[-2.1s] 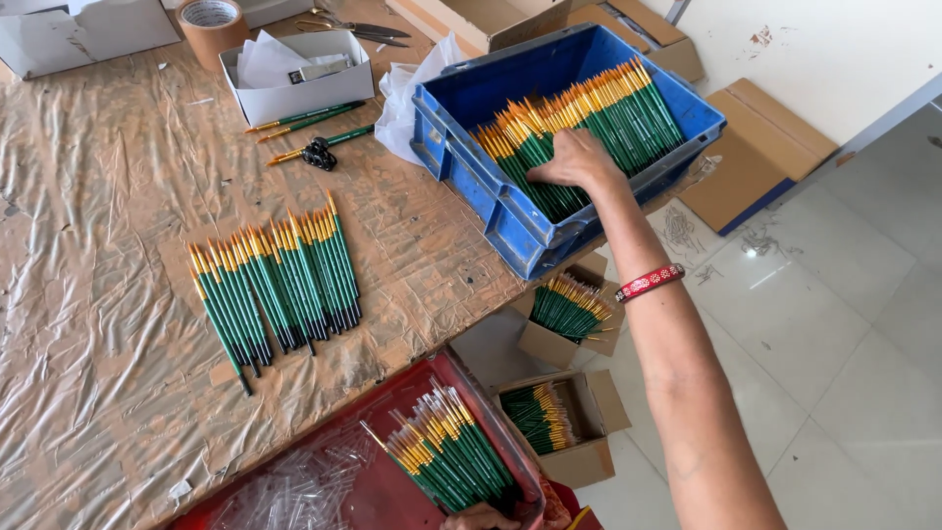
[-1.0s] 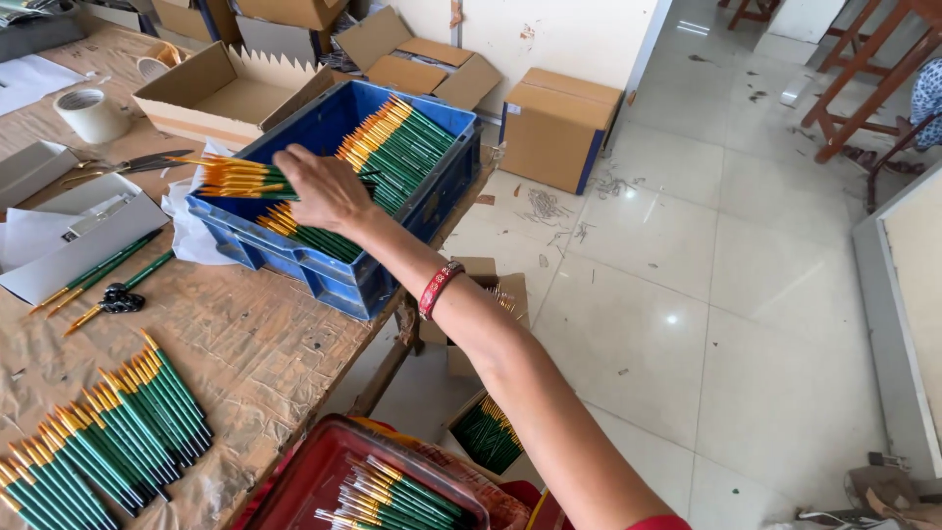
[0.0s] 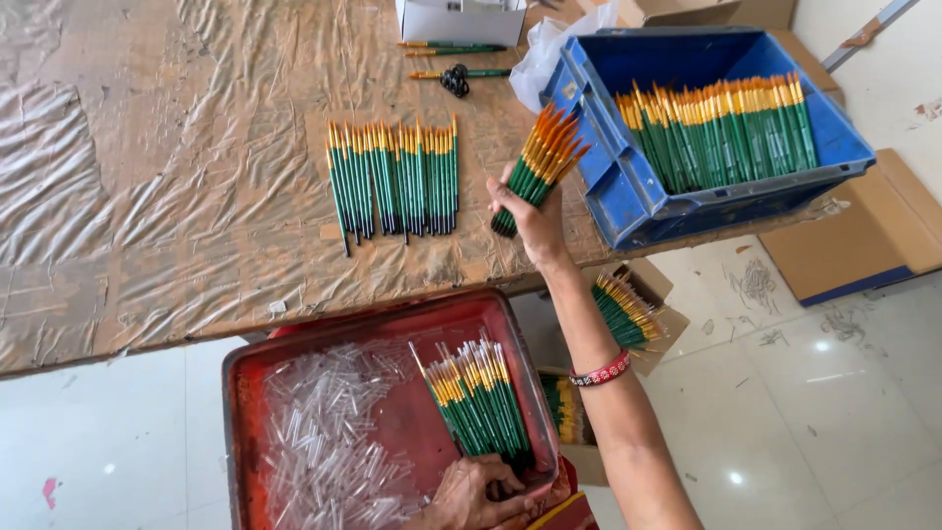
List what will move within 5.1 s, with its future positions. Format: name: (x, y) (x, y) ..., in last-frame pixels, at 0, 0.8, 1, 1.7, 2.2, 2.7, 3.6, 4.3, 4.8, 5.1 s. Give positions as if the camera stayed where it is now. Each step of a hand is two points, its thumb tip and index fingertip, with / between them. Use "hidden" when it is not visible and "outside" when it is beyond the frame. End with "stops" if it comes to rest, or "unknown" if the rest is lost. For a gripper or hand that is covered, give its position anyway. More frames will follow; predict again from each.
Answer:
bunch of green paintbrushes with orange bristles: (534, 172) (473, 365) (442, 410) (443, 419) (462, 418) (459, 418) (453, 385) (439, 390) (448, 394) (483, 395)
left hand: (523, 499)/(510, 487) (448, 399)/(436, 381) (459, 425)/(441, 373) (453, 404)/(450, 391) (441, 401)/(439, 366) (428, 390)/(423, 387) (430, 447)/(419, 477) unknown
right hand: (490, 182)/(504, 180) (450, 393)/(451, 378) (432, 454)/(424, 441) (423, 473)/(428, 459) (425, 457)/(436, 439) (428, 456)/(437, 443) (422, 449)/(435, 427) (401, 452)/(419, 428) (414, 438)/(425, 424) (453, 429)/(445, 422)

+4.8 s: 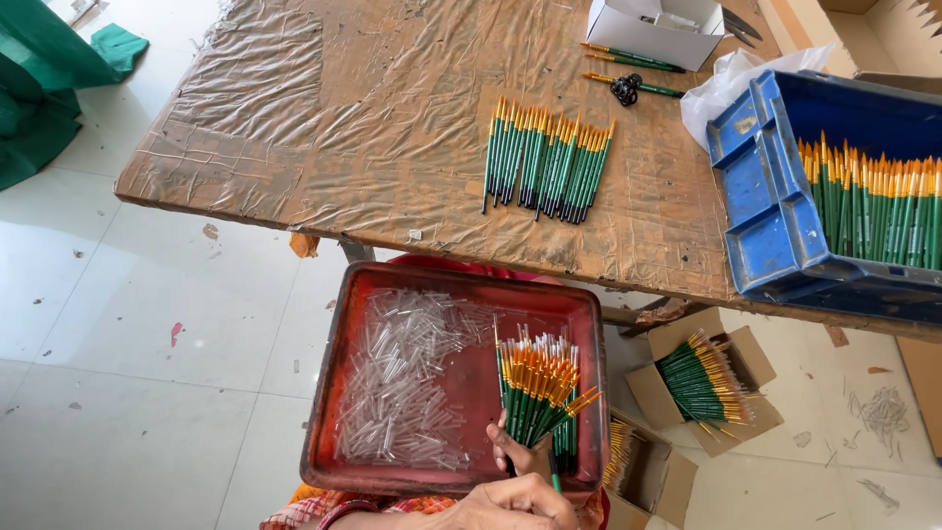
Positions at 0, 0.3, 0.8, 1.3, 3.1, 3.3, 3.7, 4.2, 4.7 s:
bunch of green paintbrushes with orange bristles: (534, 400) (567, 416) (597, 421) (581, 423) (558, 422) (551, 422) (563, 425) (551, 431) (547, 433)
left hand: outside/(524, 522) (549, 394)/(542, 384) (574, 451)/(554, 424) outside/(581, 516) outside unknown
right hand: (492, 428)/(504, 419) (529, 434)/(522, 425) (551, 427)/(547, 424) (538, 428)/(540, 433) (525, 435)/(522, 436) (519, 438)/(515, 442) (526, 437)/(522, 436) (514, 441)/(511, 440) (510, 444)/(506, 441)

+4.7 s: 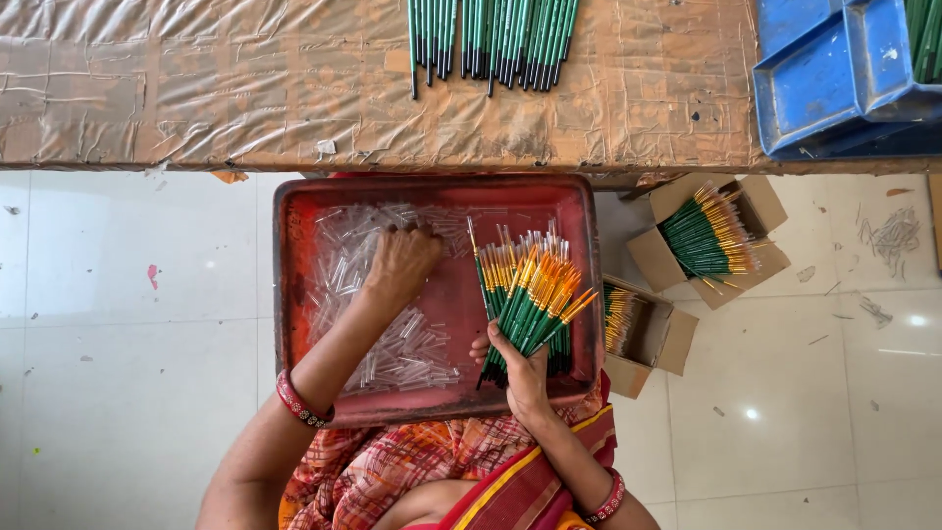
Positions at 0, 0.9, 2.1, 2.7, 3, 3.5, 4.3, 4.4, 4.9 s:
bunch of green paintbrushes with orange bristles: (533, 312) (590, 311) (578, 324) (587, 340) (574, 332) (559, 302) (589, 314) (586, 319) (582, 332)
left hand: (418, 250)/(423, 253) (437, 268)/(425, 268) (489, 261)/(488, 242) (489, 239)/(509, 237) (503, 261)/(506, 262) (425, 264)/(427, 262) (490, 294)/(483, 277) (492, 277)/(497, 260) (496, 266)/(507, 266)
right hand: (494, 329)/(489, 326) (542, 321)/(540, 308) (536, 325)/(540, 330) (529, 350)/(531, 341) (534, 330)/(539, 334) (562, 308)/(569, 307) (545, 327)/(545, 316) (535, 338)/(538, 327) (522, 344)/(525, 336)

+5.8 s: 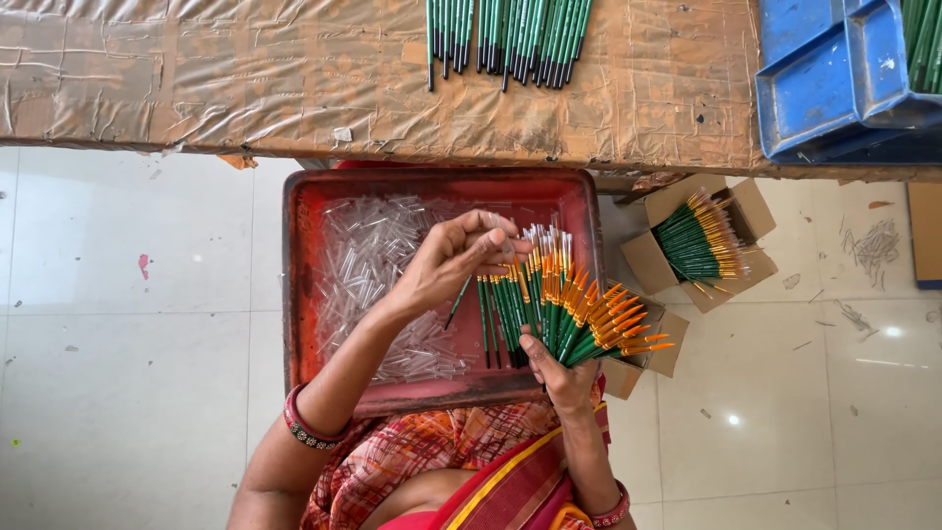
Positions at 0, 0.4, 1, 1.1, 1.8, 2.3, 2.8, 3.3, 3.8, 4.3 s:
bunch of green paintbrushes with orange bristles: (584, 327) (553, 301) (586, 299) (587, 296) (584, 330) (585, 306) (581, 327) (576, 294) (593, 294) (592, 321)
left hand: (495, 235)/(514, 236) (460, 252)/(448, 243) (464, 267)/(454, 271) (471, 272)/(455, 276) (508, 253)/(516, 251) (501, 267)/(500, 258) (497, 248)/(512, 253) (414, 264)/(419, 267) (443, 260)/(438, 262) (500, 232)/(513, 229)
right hand: (528, 336)/(532, 331) (544, 308)/(552, 318) (540, 310)/(541, 307) (540, 313)/(538, 310) (529, 334)/(532, 329) (535, 318)/(536, 317) (524, 335)/(529, 327) (554, 306)/(557, 313) (545, 307)/(540, 306) (531, 330)/(532, 324)

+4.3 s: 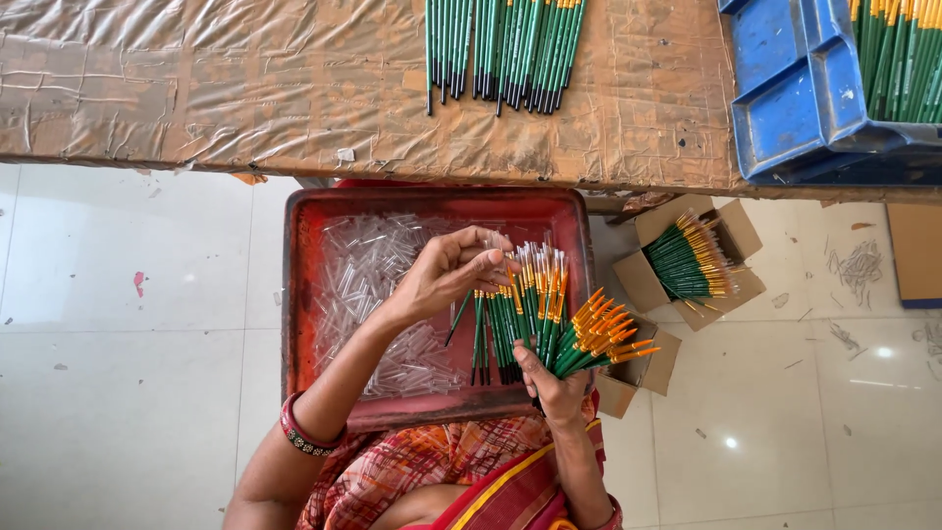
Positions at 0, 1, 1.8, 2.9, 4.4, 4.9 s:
bunch of green paintbrushes with orange bristles: (583, 340) (578, 326) (563, 324) (557, 311) (568, 311) (574, 334)
left hand: (494, 253)/(507, 251) (492, 267)/(500, 264) (493, 292)/(488, 280) (468, 315)/(454, 307) (440, 280)/(437, 277) (487, 261)/(504, 256)
right hand: (525, 349)/(525, 343) (525, 340)/(524, 335) (528, 330)/(531, 322) (535, 324)/(545, 320) (535, 322)/(542, 312) (522, 351)/(524, 343)

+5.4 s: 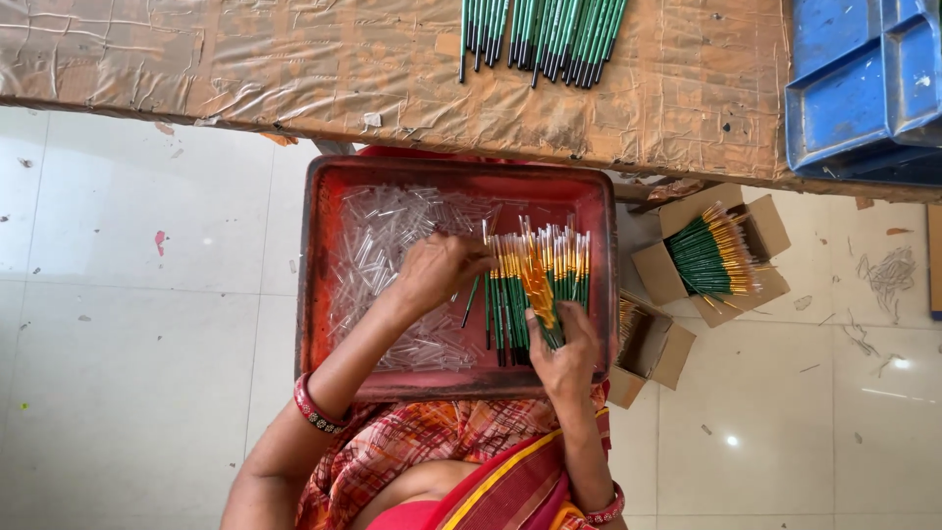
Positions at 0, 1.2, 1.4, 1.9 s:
bunch of green paintbrushes with orange bristles: (543, 302) (590, 322) (574, 310) (602, 291)
left hand: (493, 265)/(485, 265) (507, 244)/(523, 245) (513, 269)/(510, 268) (434, 307)/(421, 302)
right hand: (537, 315)/(542, 314) (535, 333)/(536, 324) (534, 320)/(530, 315) (566, 302)/(565, 292)

